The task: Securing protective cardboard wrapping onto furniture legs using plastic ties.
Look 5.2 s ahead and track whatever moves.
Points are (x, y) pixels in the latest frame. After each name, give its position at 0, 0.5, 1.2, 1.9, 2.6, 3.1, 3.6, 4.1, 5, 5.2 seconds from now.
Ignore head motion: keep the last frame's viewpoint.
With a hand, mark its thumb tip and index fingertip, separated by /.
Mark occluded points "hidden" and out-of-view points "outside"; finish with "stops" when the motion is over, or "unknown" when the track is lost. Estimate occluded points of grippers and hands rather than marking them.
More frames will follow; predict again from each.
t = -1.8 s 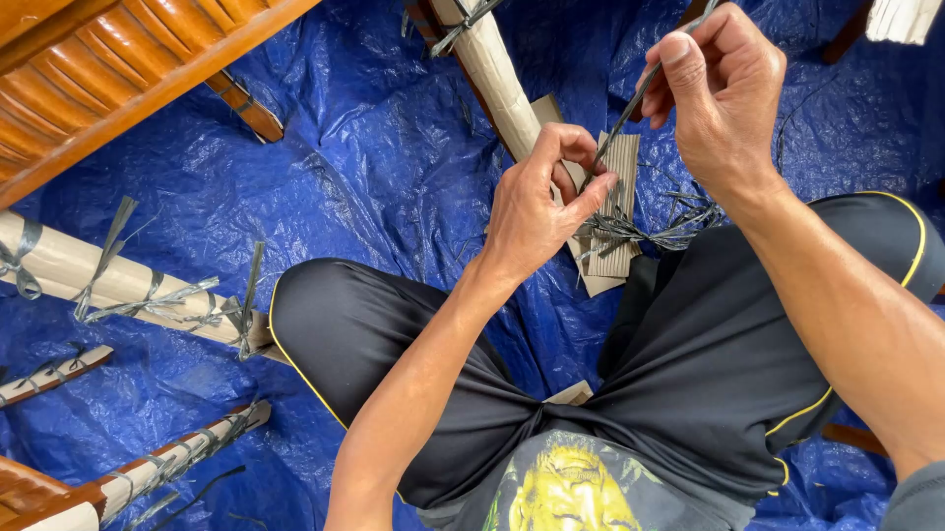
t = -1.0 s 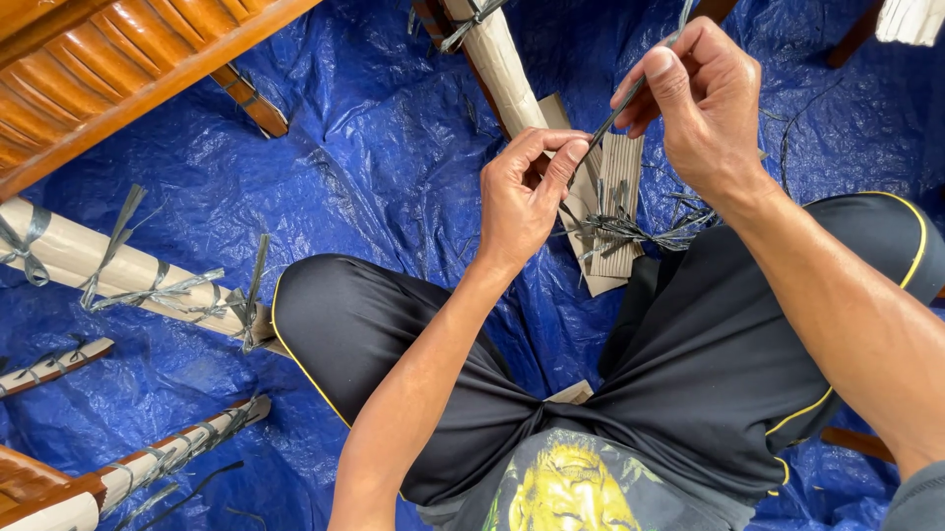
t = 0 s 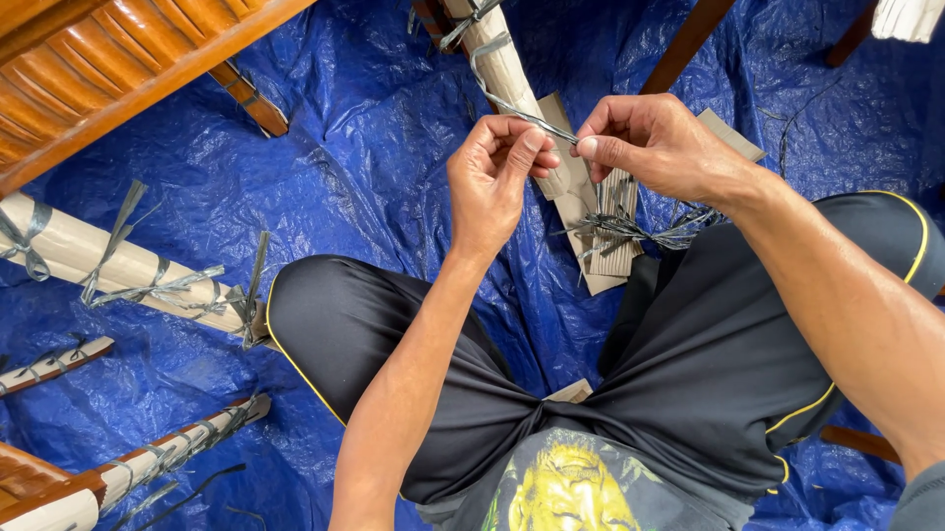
grey plastic tie strip: (529, 119) (528, 117) (447, 156) (535, 188) (534, 97) (667, 125) (588, 40) (569, 43) (532, 48) (532, 51)
left hand: (538, 134)/(539, 134) (542, 148)/(541, 146) (435, 133)/(432, 137) (466, 136)/(472, 127) (382, 108)/(384, 112) (221, 134)/(236, 131) (414, 122)/(394, 94) (470, 90)/(477, 62) (461, 104)/(459, 113) (467, 112)/(464, 122)
right hand: (584, 145)/(581, 151) (610, 105)/(603, 118) (621, 62)/(619, 67) (512, 249)/(481, 204) (595, 96)/(580, 143) (683, 18)/(658, 61) (607, 48)/(593, 64) (541, 54)/(530, 52) (574, 50)/(552, 51) (565, 65)/(542, 52)

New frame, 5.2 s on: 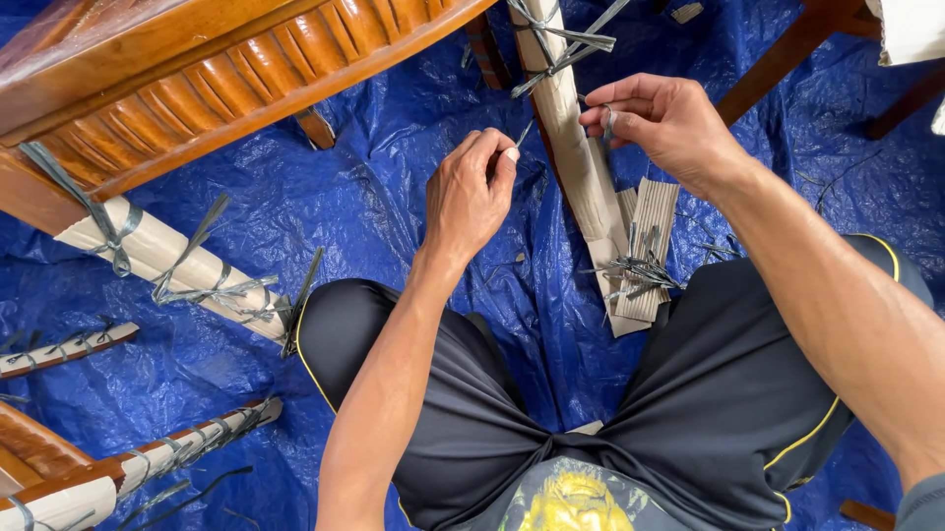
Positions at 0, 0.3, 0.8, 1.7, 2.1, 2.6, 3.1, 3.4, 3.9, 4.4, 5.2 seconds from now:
grey plastic tie strip: (582, 100) (598, 122) (536, 131) (553, 134) (561, 120) (561, 105) (561, 103) (555, 99) (565, 98) (562, 99) hidden
left hand: (513, 149)/(508, 158) (535, 160)/(529, 170) (571, 156)/(565, 157) (551, 137)/(546, 133) (547, 107)/(566, 131) (503, 119)/(517, 119) (460, 96)/(471, 116) (458, 103)/(470, 123) (462, 105)/(473, 124) (467, 109)/(481, 128) (607, 113)/(601, 86)
right hand: (611, 116)/(590, 101) (588, 113)/(578, 107) (562, 135)/(555, 118) (566, 136)/(563, 123) (570, 125)/(573, 118) (613, 89)/(608, 85) (628, 68)/(645, 77) (607, 94)/(598, 112) (609, 86)/(599, 78) (579, 85)/(574, 85) (569, 107)/(566, 99)

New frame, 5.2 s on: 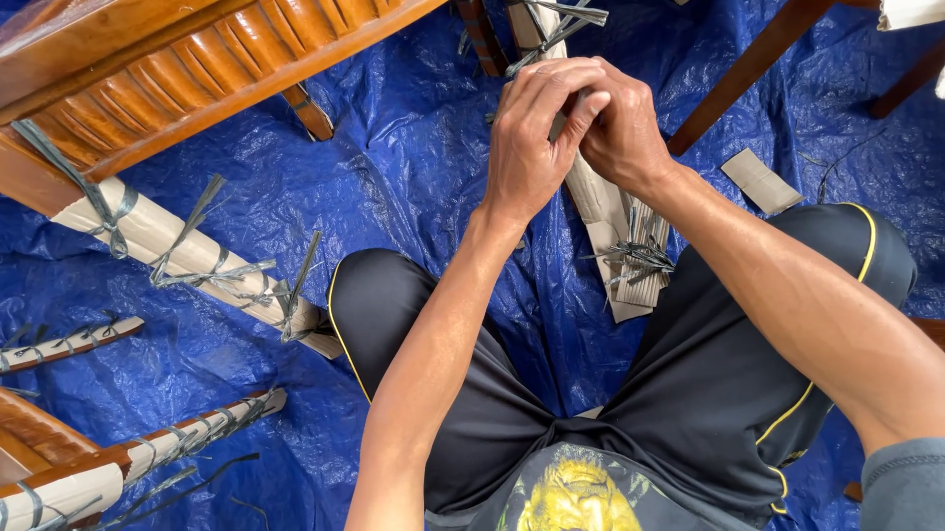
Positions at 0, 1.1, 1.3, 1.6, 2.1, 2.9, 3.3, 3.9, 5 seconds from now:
grey plastic tie strip: hidden (556, 88) (561, 93) (556, 89) (560, 95) (548, 91) (574, 87) stops
left hand: (605, 100)/(599, 74) (553, 96)/(548, 83) (551, 95)/(551, 82) (540, 100)/(529, 86) (560, 105)/(549, 101) (556, 107)/(544, 106) (549, 112)/(538, 108) (531, 113)/(527, 112) (512, 117)/(510, 93)
right hand: (568, 96)/(565, 88) (567, 90)/(566, 78) (566, 103)/(568, 88) (570, 93)/(572, 91) (571, 93)/(568, 103) (555, 102)/(562, 87) (592, 58)/(602, 63) (613, 51)/(619, 54) (655, 280)/(664, 271)

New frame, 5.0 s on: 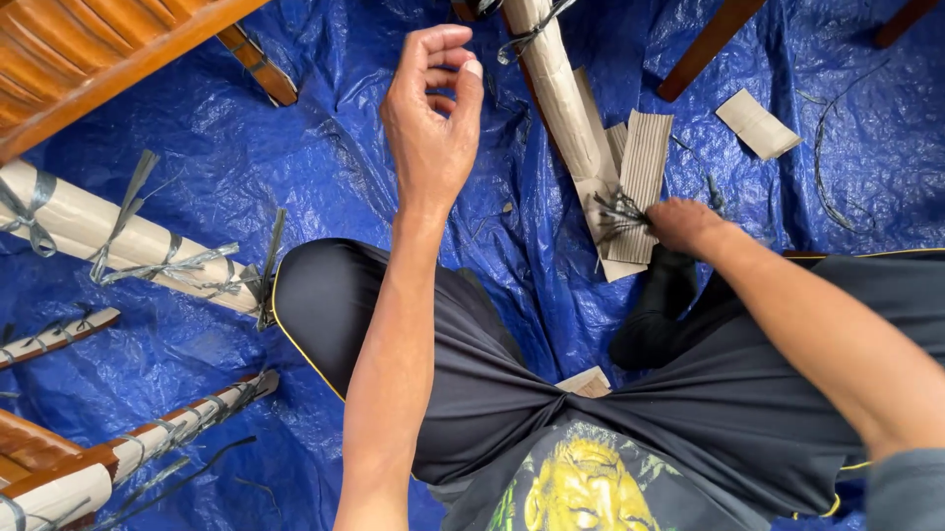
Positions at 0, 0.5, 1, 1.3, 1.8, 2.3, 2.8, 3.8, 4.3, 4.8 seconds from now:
grey plastic tie strip: hidden hidden hidden hidden hidden (558, 113) (510, 84) (551, 109) (554, 100) (627, 35)
bundle of grey plastic ties: (632, 215) (644, 167) (636, 152) (636, 147) (635, 146) (638, 141) (639, 144) (641, 205) stops
left hand: (474, 64)/(468, 35) (549, 126)/(549, 123) (555, 111)/(553, 85) (562, 144)/(576, 111) (584, 155)/(586, 137) (551, 117)/(539, 106) (436, 68)/(438, 60) (516, 80)/(517, 73) (515, 81)/(514, 76) (479, 73)/(479, 58)
right hand: (649, 232)/(658, 223) (690, 185)/(687, 170) (677, 167)/(671, 146) (677, 161)/(670, 141) (667, 164)/(668, 144) (677, 151)/(676, 146) (672, 158)/(682, 150) (596, 179)/(574, 137) (594, 123)/(583, 146) (639, 28)/(638, 31)

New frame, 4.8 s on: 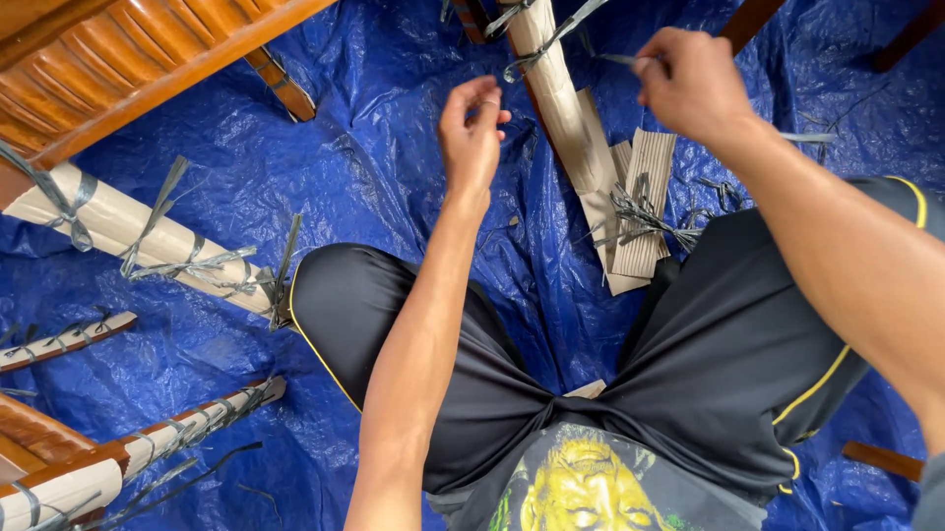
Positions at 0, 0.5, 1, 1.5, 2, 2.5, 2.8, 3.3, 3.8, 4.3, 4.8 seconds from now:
grey plastic tie strip: (632, 62) (687, 107) (588, 105) (555, 106) (554, 109) (567, 131) (542, 142) (549, 129) (547, 114) (557, 96) (561, 88)
left hand: (492, 94)/(492, 80) (521, 116)/(523, 98) (517, 112)/(509, 124) (535, 135)/(525, 149) (554, 147)/(543, 158) (566, 136)/(559, 141) (519, 111)/(531, 102) (546, 117)/(535, 140) (535, 109)/(536, 125) (488, 115)/(496, 112) (482, 107)/(490, 106)
right hand: (643, 55)/(643, 59) (579, 77)/(570, 68) (605, 101)/(578, 92) (570, 114)/(569, 100) (560, 116)/(563, 108) (558, 141)/(548, 124) (552, 134)/(548, 130) (559, 123)/(564, 111) (560, 116)/(567, 109) (600, 61)/(610, 73) (580, 90)/(578, 90)

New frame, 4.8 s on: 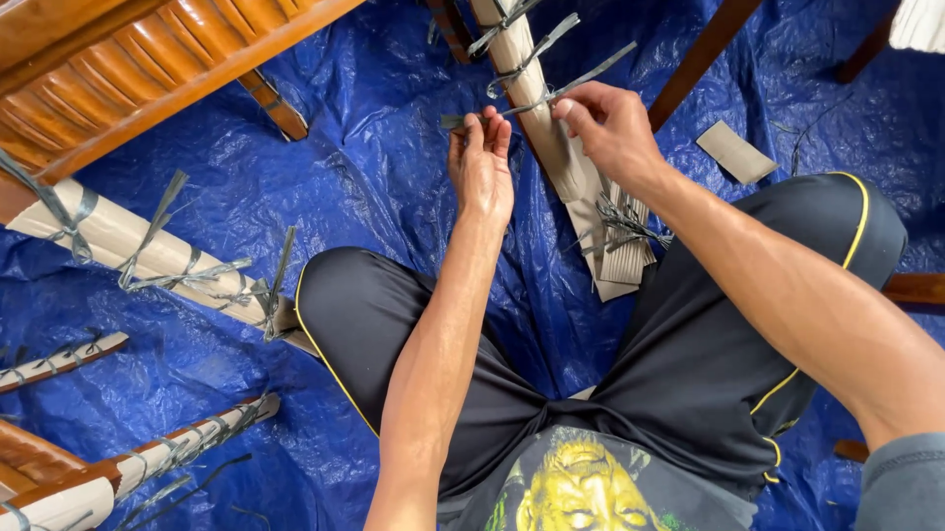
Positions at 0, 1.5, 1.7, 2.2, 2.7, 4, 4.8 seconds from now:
left hand: (471, 118)/(479, 117) (546, 121)/(542, 109) (533, 122)/(532, 107) (539, 124)/(534, 108) (537, 117)/(533, 104) (544, 130)/(534, 131) (539, 131)/(528, 135)
right hand: (564, 101)/(562, 100) (544, 126)/(543, 116) (542, 114)/(547, 110) (543, 101)/(559, 98) (547, 119)/(544, 101) (539, 115)/(554, 116) (547, 102)/(561, 104)

